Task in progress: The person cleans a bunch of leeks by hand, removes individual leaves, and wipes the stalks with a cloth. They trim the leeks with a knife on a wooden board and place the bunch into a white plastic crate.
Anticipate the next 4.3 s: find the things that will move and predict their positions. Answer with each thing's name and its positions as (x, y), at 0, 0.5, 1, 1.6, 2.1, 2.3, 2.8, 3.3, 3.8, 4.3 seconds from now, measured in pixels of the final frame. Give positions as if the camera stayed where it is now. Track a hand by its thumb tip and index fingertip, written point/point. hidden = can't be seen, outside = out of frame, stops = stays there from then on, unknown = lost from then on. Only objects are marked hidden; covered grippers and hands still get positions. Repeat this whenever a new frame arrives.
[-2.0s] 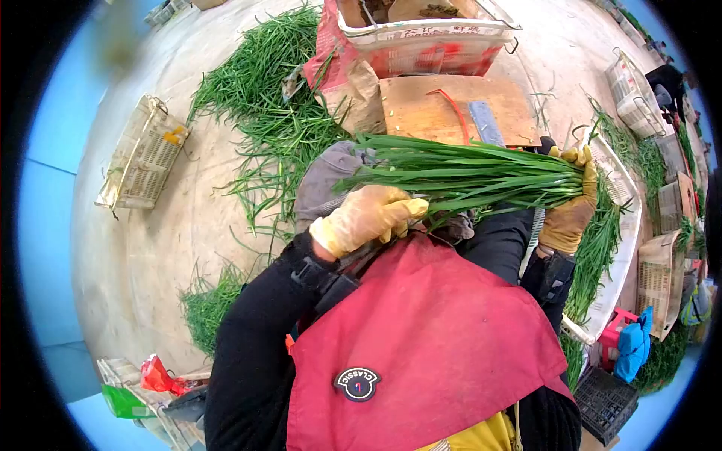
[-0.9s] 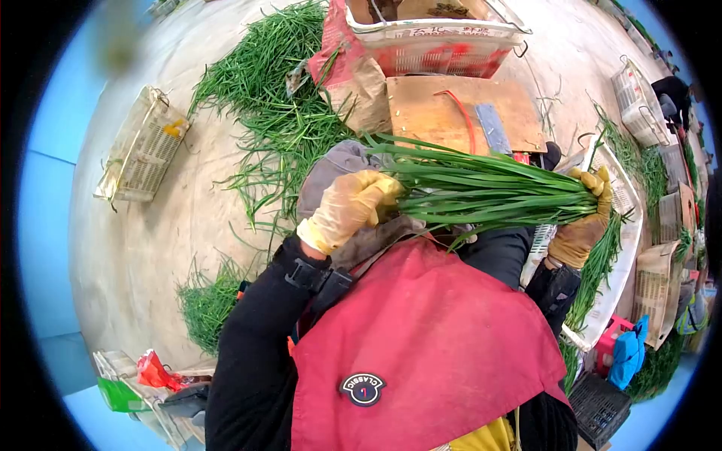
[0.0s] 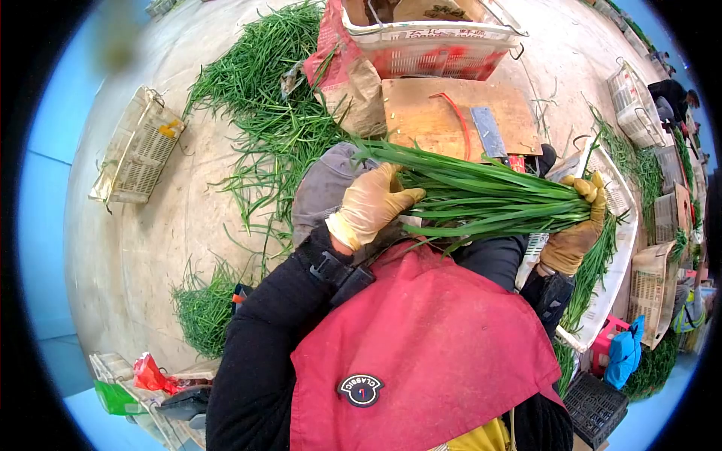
bunch of green leeks: (485, 196) (486, 195) (481, 205) (480, 210) (474, 207) (472, 203) (470, 196) (476, 202) (418, 207) (397, 211)
left hand: (417, 194)/(412, 173) (408, 170)/(419, 184) (397, 153)/(415, 143) (368, 146)/(407, 143) (353, 155)/(377, 153) (344, 152)/(367, 150) (326, 156)/(349, 146) (297, 172)/(307, 169) (247, 191)/(261, 184) (275, 214)/(283, 206)
right hand: (605, 196)/(597, 175) (605, 195)/(599, 174) (609, 197)/(604, 189) (607, 202)/(601, 202) (603, 206)/(597, 201) (597, 196)/(590, 183) (568, 182)/(559, 166) (572, 191)/(563, 173) (504, 195)/(497, 186) (466, 237)/(463, 220)

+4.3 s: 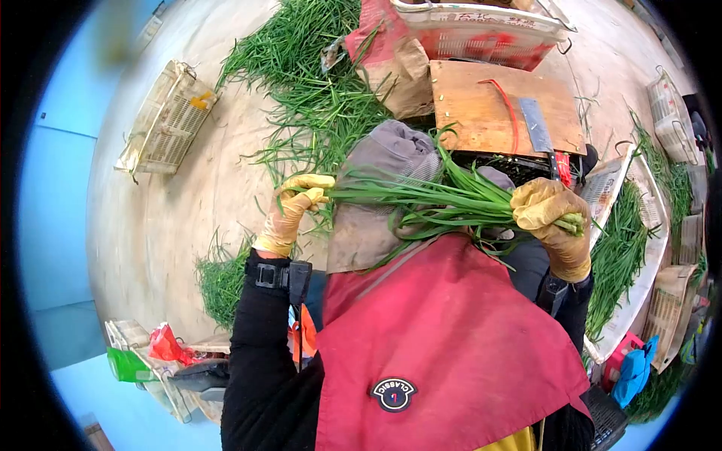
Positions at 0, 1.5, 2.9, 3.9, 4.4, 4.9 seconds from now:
bunch of green leeks: (457, 200) (468, 201) (492, 221) (445, 201) (424, 201) (424, 197)
single leek leaf: hidden hidden hidden (390, 219) (204, 234) hidden
left hand: (317, 191)/(326, 182) (419, 193)/(424, 180) (493, 213)/(493, 211) (440, 151)/(430, 149) (249, 215)/(250, 215) (273, 263)/(255, 254)
right hand: (533, 237)/(529, 218) (523, 259)/(514, 239) (531, 244)/(525, 226) (519, 215)/(519, 204) (538, 188)/(537, 177) (545, 176)/(539, 161)

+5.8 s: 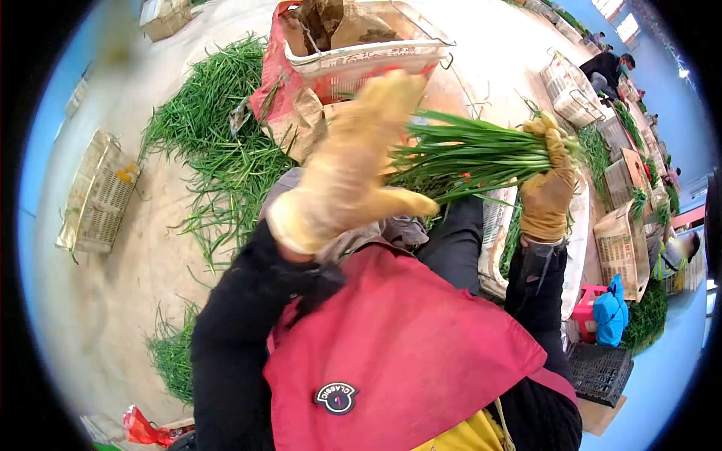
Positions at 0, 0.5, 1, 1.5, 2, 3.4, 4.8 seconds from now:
bunch of green leeks: (463, 154) (422, 143) (375, 117) (372, 139) (385, 134) (379, 131) (379, 131)
left hand: (422, 201)/(422, 86) (433, 147)/(445, 120) (392, 107)/(401, 89) (398, 148)/(397, 107) (405, 140)/(408, 107) (400, 135)/(402, 124) (411, 153)/(413, 148)
right hand: (552, 136)/(545, 122) (567, 124)/(556, 106) (520, 131)/(511, 125) (519, 157)/(514, 154) (553, 253)/(551, 251) (543, 237)/(542, 240) (542, 237)/(548, 229)

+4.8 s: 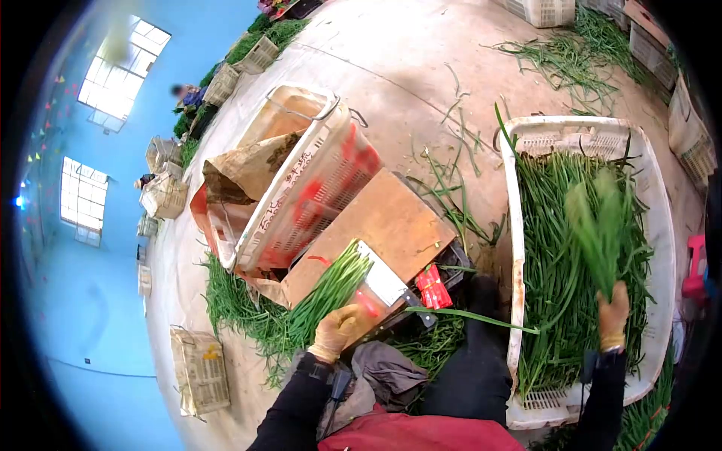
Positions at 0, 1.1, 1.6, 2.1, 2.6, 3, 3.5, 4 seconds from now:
bunch of green leeks: (598, 237) (555, 247) (567, 270) (582, 294) (626, 384) (638, 349) (627, 309) (525, 362)
left hand: (354, 321)/(357, 308) (352, 315)/(355, 305) (356, 316)/(357, 308) (346, 318)/(351, 307) (321, 336)/(324, 322) (317, 370)/(318, 355) (321, 412)/(321, 400) outside
right hand: (601, 297)/(608, 279) (531, 255)/(549, 220) (539, 254)/(549, 228) (561, 263)/(567, 246) unknown

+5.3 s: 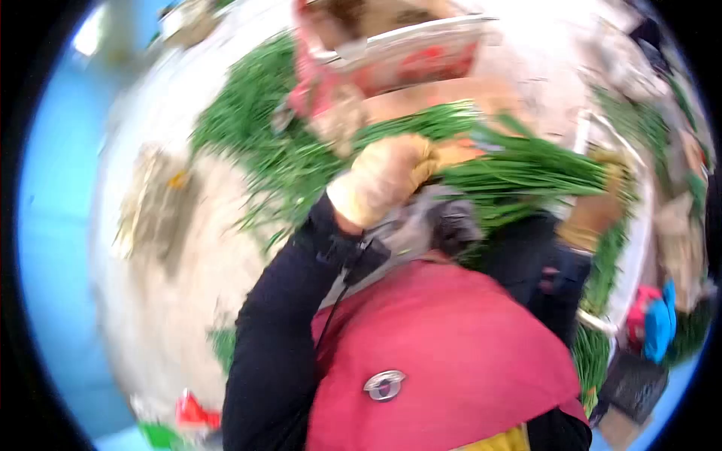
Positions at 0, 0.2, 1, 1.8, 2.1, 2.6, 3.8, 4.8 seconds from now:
bunch of green leeks: (525, 171) (526, 169) (505, 142) (415, 184) (400, 183) (443, 154) (311, 217) (317, 225)
left hand: (434, 166)/(434, 161) (260, 208)/(263, 200) (519, 275)/(544, 209) (354, 147)/(389, 106) (343, 145)/(371, 125) (461, 161)/(468, 150) (232, 217)/(247, 216) (241, 220)/(257, 220)
right hand: (600, 161)/(603, 148) (588, 155)/(583, 145) (629, 162)/(636, 127) (547, 246)/(534, 242) (532, 210)/(525, 187) (525, 203)/(524, 174) (429, 210)/(425, 188) (422, 243)/(425, 241)

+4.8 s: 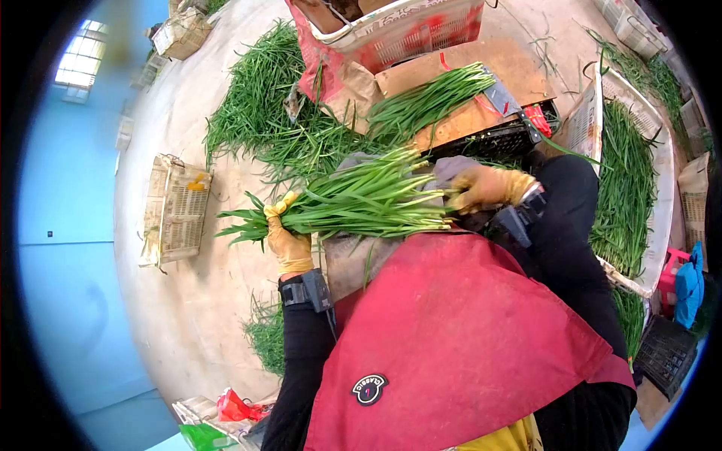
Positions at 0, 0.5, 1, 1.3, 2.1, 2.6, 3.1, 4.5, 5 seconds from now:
bunch of green leeks: (344, 203) (346, 202) (334, 202) (328, 205) (333, 196) (332, 204) (341, 211) (336, 203) (333, 203)
left hand: (265, 208)/(282, 206) (269, 208)/(284, 209) (261, 206)/(279, 209) (256, 215)/(276, 218) (267, 206)/(288, 215) (265, 216)/(283, 223) (263, 233)/(275, 228) (266, 237)/(277, 231) (263, 239)/(274, 233)
right hand: (455, 209)/(457, 208) (430, 172)/(420, 170) (399, 163)/(396, 167) (447, 165)/(449, 167) (408, 162)/(409, 163) (406, 155)/(404, 156) (426, 164)/(417, 167) (430, 163)/(420, 147) (456, 166)/(460, 170)

